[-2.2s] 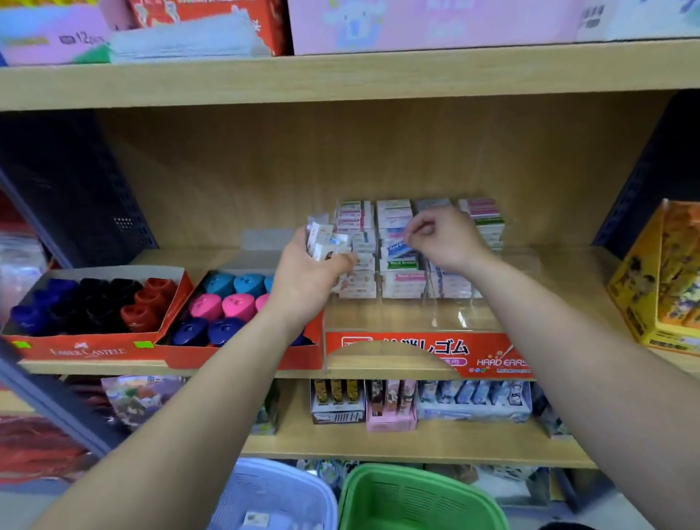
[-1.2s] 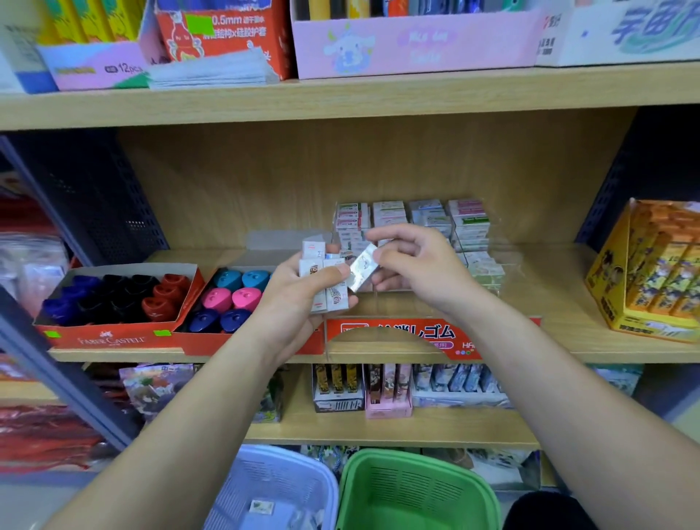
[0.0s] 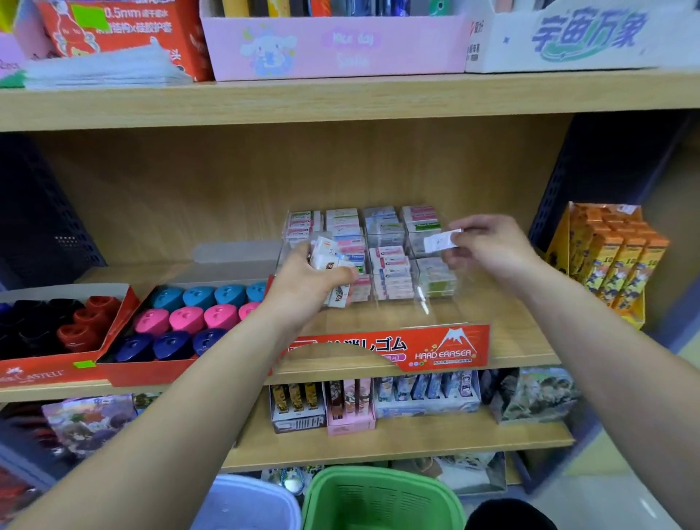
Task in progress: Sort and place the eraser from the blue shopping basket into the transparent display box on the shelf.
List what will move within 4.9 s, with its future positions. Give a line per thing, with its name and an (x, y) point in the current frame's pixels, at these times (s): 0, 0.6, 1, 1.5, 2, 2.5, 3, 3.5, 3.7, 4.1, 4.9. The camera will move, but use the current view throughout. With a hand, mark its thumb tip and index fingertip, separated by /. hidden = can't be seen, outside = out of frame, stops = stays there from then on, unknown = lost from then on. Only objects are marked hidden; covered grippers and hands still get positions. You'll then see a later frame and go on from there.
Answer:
handful of small wrapped erasers: (330, 267) (333, 257) (342, 272) (368, 289) (337, 290) (295, 281) (296, 285) (313, 293) (307, 294) (301, 293) (257, 298)
white wrapped eraser: (441, 240) (430, 258) (431, 264) hidden hidden hidden hidden hidden hidden hidden hidden
pale blue and white eraser: hidden hidden hidden (385, 257) (428, 250) (403, 249) (386, 256) hidden hidden hidden hidden
blue and white eraser: hidden hidden hidden hidden hidden hidden hidden hidden (340, 288) (341, 290) (341, 267)
left hand: (362, 275)/(338, 251) (368, 264)/(332, 241) (365, 274)/(345, 250) (394, 300)/(394, 277) (365, 293)/(363, 268) (318, 281)/(314, 265) (317, 277)/(312, 265) (339, 286)/(342, 269) (332, 285)/(334, 272) (326, 281)/(325, 272) (281, 286)/(278, 274)
right hand: (453, 239)/(447, 233) (436, 247)/(433, 243) (442, 246)/(432, 250) (385, 254)/(379, 247) (426, 231)/(416, 228) (419, 246)/(406, 237) (396, 260)/(387, 260) (340, 267)/(339, 267) (354, 279)/(350, 271) (357, 285)/(342, 270) (354, 257)/(348, 254)

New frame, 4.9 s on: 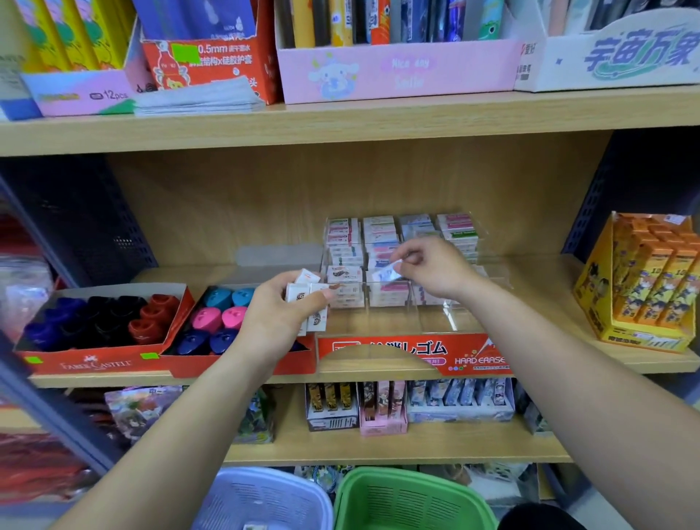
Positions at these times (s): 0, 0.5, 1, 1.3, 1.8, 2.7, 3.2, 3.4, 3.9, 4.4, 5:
handful of small wrapped erasers: (308, 299) (313, 300) (322, 309) (292, 320) (262, 306) (284, 294) (275, 297) (281, 304) (258, 310) (270, 309) hidden
white eraser with small picture: hidden hidden (343, 317) (361, 309) (342, 256) hidden hidden hidden hidden hidden hidden
white eraser with orange picture: hidden hidden hidden hidden hidden (300, 279) (330, 283) (335, 301) (340, 271) hidden hidden
white eraser with dark picture: hidden hidden hidden hidden hidden hidden hidden hidden hidden (277, 306) (341, 297)
white eraser with green print: hidden hidden hidden hidden hidden (276, 291) (270, 289) (277, 298) (250, 307) (258, 307) (280, 314)
left hand: (331, 288)/(327, 277) (334, 284)/(333, 276) (342, 283)/(347, 290) (318, 304)/(316, 315) (278, 304)/(282, 298) (310, 295)/(314, 275) (302, 287)/(301, 277) (308, 300)/(305, 288) (276, 306)/(270, 280) (289, 313)/(279, 298) (299, 312)/(300, 302)
right hand: (395, 263)/(389, 260) (384, 270)/(374, 265) (340, 323)/(333, 287) (370, 301)/(369, 290) (354, 248)/(354, 241) (309, 277)/(311, 270) (346, 284)/(348, 276) (347, 304)/(349, 295) (352, 264)/(347, 262) (318, 282)/(308, 283) (349, 281)/(343, 284)

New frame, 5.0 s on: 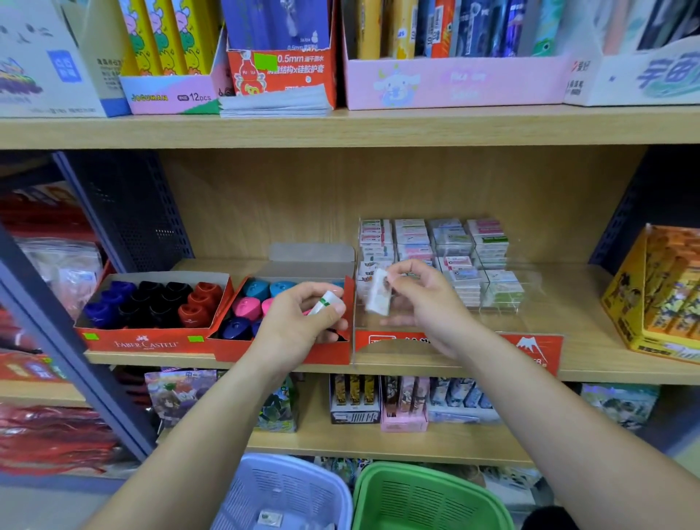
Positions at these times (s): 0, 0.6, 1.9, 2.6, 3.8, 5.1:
white eraser with dark picture: (380, 292) (375, 260) hidden hidden hidden hidden
white eraser with green print: (324, 305) (311, 306) (464, 251) (457, 264) hidden hidden
left hand: (341, 304)/(342, 295) (315, 288)/(313, 283) (409, 286)/(406, 263) (419, 293)/(418, 263) outside outside
right hand: (388, 278)/(382, 280) (384, 253)/(378, 250) (472, 247)/(473, 240) (465, 264)/(460, 254) outside outside

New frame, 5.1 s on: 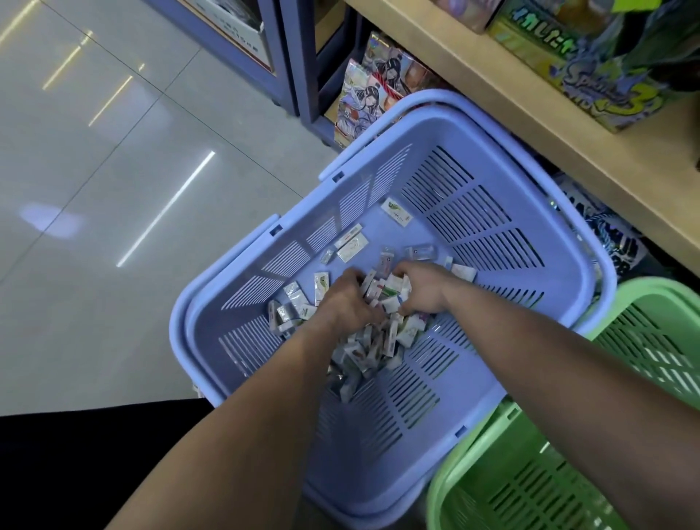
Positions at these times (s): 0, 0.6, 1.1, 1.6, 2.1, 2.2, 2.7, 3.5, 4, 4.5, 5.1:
handful of assorted wrapped erasers: (385, 291) (378, 271) (447, 254) outside outside outside outside hidden hidden outside outside
pink-sleeved eraser: hidden hidden hidden (659, 446) outside outside outside hidden hidden outside outside
left hand: (384, 318)/(367, 280) (383, 293)/(362, 264) (435, 264)/(433, 227) outside unknown
right hand: (400, 314)/(393, 277) (383, 282)/(389, 245) (452, 249)/(458, 221) outside unknown

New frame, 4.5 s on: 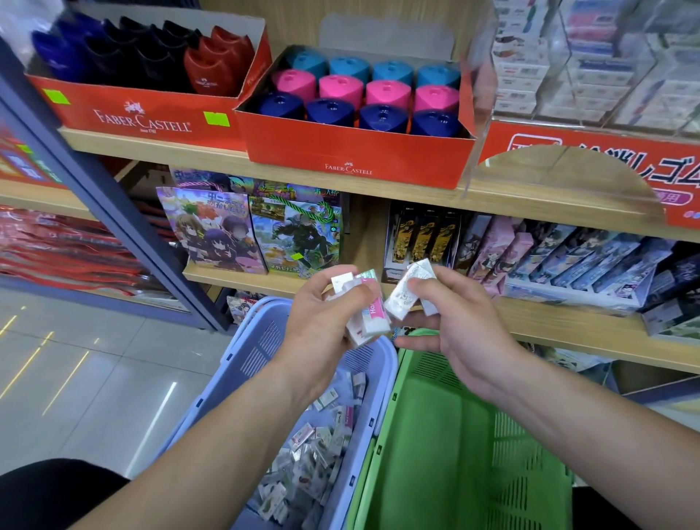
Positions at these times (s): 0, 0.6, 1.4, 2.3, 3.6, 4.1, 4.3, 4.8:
handful of assorted wrapped erasers: (362, 307) (371, 310) (353, 288) (492, 245) (625, 6) outside outside outside
white and lime-green eraser: hidden (423, 315) (436, 305) (689, 254) outside hidden hidden hidden
pink-sleeved eraser: (373, 305) (371, 308) (343, 272) (485, 215) outside outside outside outside
left hand: (376, 285)/(361, 268) (393, 291)/(373, 270) (374, 280)/(365, 251) (519, 238)/(537, 188) outside outside outside outside
right hand: (407, 283)/(397, 280) (383, 294)/(395, 309) (439, 276)/(391, 287) outside outside outside outside outside

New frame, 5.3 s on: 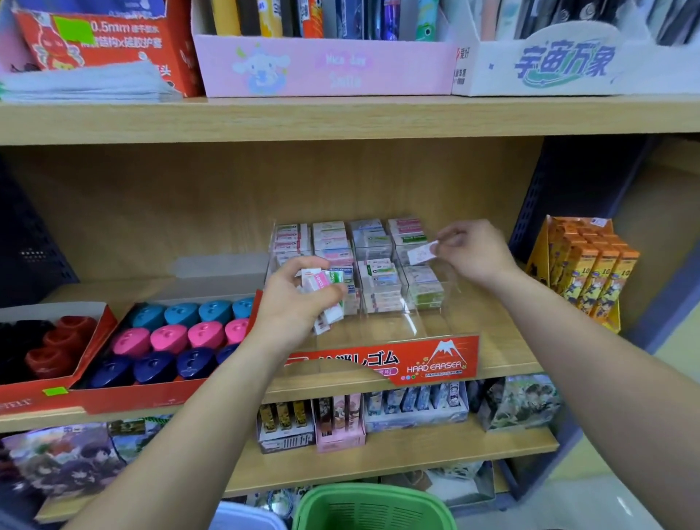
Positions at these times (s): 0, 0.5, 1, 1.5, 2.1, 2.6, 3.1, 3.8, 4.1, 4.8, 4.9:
handful of assorted wrapped erasers: (323, 296) (316, 297) (308, 314) (293, 340) (236, 327) (224, 331) (243, 320) (265, 334) (255, 331) (235, 324) (233, 325)
white eraser with pale print: (422, 252) (415, 266) (415, 266) (415, 266) hidden hidden hidden hidden hidden hidden hidden
green-sleeved eraser: (335, 278) (328, 276) (321, 287) (323, 331) (331, 271) (334, 273) stops
pink-sleeved eraser: (318, 283) (308, 284) (299, 294) (292, 324) (232, 309) (218, 312) (234, 300) (297, 303) (334, 293) (333, 265) (334, 267)
left hand: (347, 287)/(335, 264) (339, 284)/(324, 262) (325, 300)/(319, 272) (317, 336)/(308, 304) (263, 313)/(247, 293) (248, 310)/(233, 291) (266, 296)/(248, 283) (302, 312)/(281, 294) (286, 319)/(270, 297) (262, 307)/(247, 291) (260, 307)/(246, 293)
right hand: (431, 248)/(434, 241) (423, 248)/(423, 245) (329, 286)/(321, 283) (334, 323)/(338, 322) (343, 256)/(337, 250) (345, 259)/(339, 262) (275, 303)/(273, 296) (292, 332)/(291, 306) (325, 312)/(331, 267) (345, 258)/(344, 258) (347, 261)/(344, 257)

